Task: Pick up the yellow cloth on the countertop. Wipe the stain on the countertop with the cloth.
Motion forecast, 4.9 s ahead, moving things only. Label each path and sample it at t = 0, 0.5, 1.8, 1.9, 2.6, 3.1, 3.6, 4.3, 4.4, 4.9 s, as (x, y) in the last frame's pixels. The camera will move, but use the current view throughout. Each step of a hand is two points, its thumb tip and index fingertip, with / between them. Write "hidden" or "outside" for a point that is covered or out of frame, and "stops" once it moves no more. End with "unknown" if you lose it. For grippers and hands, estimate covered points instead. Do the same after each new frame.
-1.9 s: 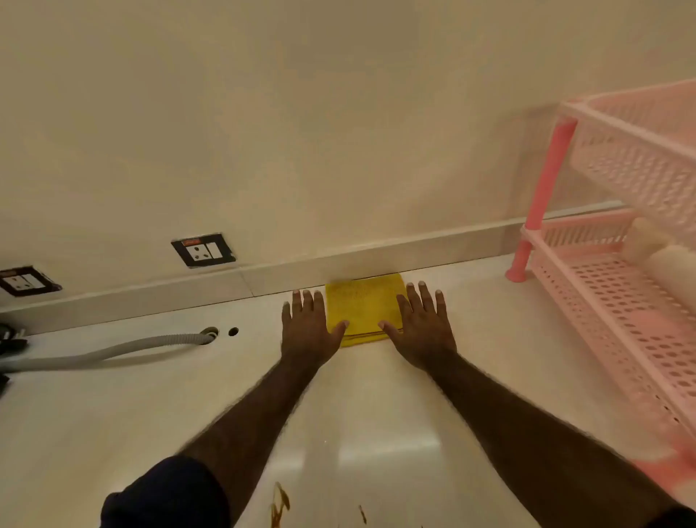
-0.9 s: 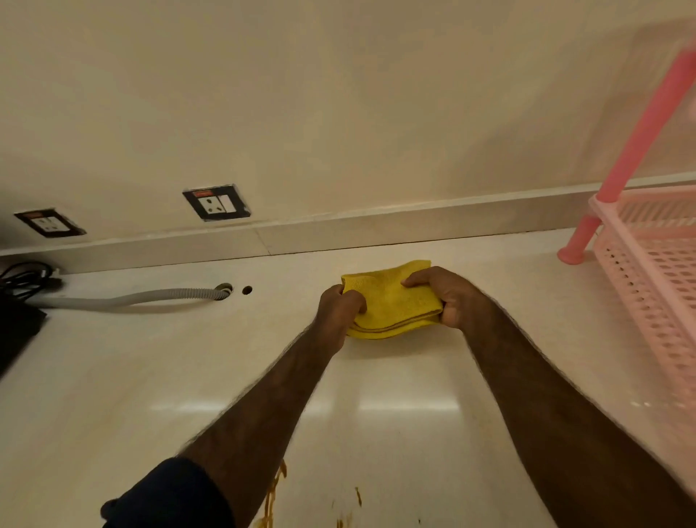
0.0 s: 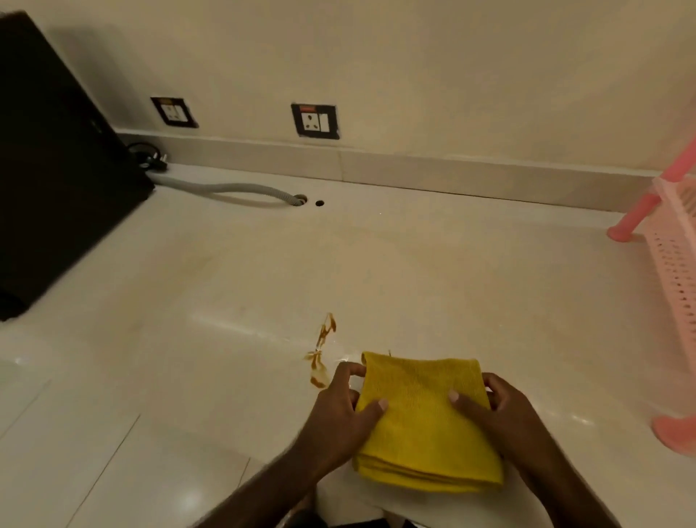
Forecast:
folded yellow cloth: (426, 420) (416, 425) (371, 368) (378, 399) (325, 426) (352, 416) (352, 328) (273, 398) (265, 384) (341, 360)
left hand: (386, 397)/(366, 371) (409, 427)/(402, 379) (361, 392)/(350, 346) (365, 415)/(354, 363) (310, 431)/(296, 387) (342, 417)/(328, 382) (353, 333)/(331, 309) (265, 404)/(251, 370) (258, 384)/(245, 354) (331, 366)/(325, 326)
right hand: (452, 397)/(461, 381) (417, 419)/(432, 381) (370, 378)/(380, 334) (369, 404)/(381, 355) (322, 422)/(328, 377) (357, 414)/(358, 366) (357, 330)/(360, 298) (273, 397)/(278, 352) (268, 377)/(273, 338) (348, 375)/(362, 337)

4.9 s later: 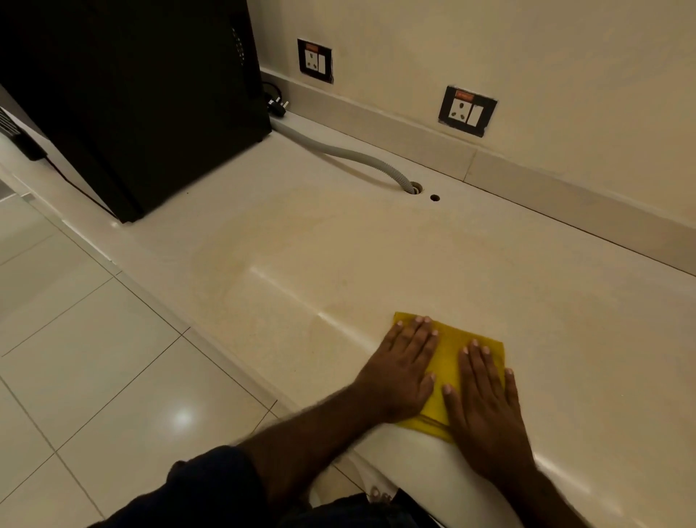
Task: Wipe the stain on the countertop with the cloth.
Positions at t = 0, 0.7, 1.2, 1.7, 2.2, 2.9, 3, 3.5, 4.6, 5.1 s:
folded yellow cloth: (445, 373) (326, 324) (402, 351) (487, 400) (341, 301) (387, 352) (426, 360) (516, 438) (339, 296) (481, 339)
left hand: (431, 376)/(433, 333) (322, 330)/(310, 297) (402, 356)/(388, 322) (469, 397)/(471, 353) (334, 306)/(326, 280) (394, 363)/(376, 328) (430, 370)/(413, 334) (503, 440)/(500, 391) (336, 300)/(325, 272) (471, 347)/(471, 313)
right hand: (450, 392)/(468, 357) (332, 328)/(338, 295) (411, 349)/(416, 318) (483, 399)/(497, 372) (343, 303)/(351, 271) (400, 356)/(397, 319) (436, 361)/(436, 325) (519, 446)/(534, 403) (345, 298)/(349, 269) (485, 346)/(502, 319)

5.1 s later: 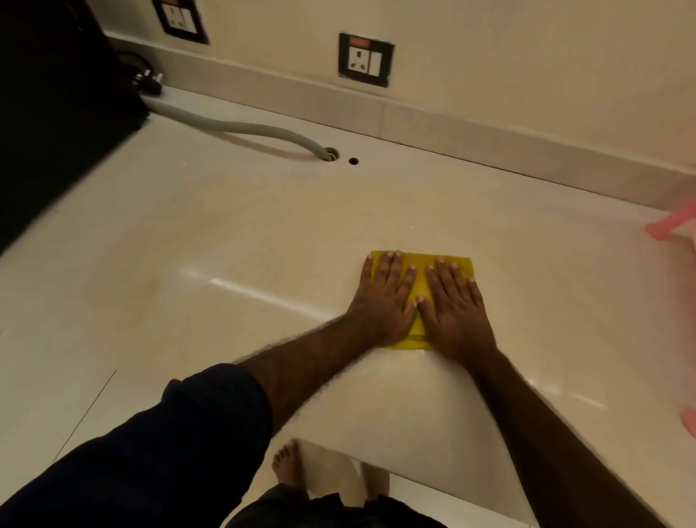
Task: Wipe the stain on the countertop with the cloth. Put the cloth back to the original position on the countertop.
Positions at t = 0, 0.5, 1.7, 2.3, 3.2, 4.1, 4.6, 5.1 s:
folded yellow cloth: (422, 297) (379, 296) (418, 391) (355, 324) (445, 378) (463, 430) (487, 396) (500, 265)
left hand: (414, 308)/(408, 275) (369, 300)/(366, 269) (412, 395)/(416, 350) (345, 328)/(343, 294) (442, 388)/(439, 342) (441, 396)/(413, 344) (447, 341)/(435, 338) (463, 217)/(455, 214)
right hand: (427, 305)/(438, 273) (378, 298)/(395, 267) (423, 399)/(448, 363) (357, 330)/(379, 300) (452, 393)/(471, 358) (499, 413)/(532, 407) (537, 359)/(528, 348) (548, 244)/(544, 244)

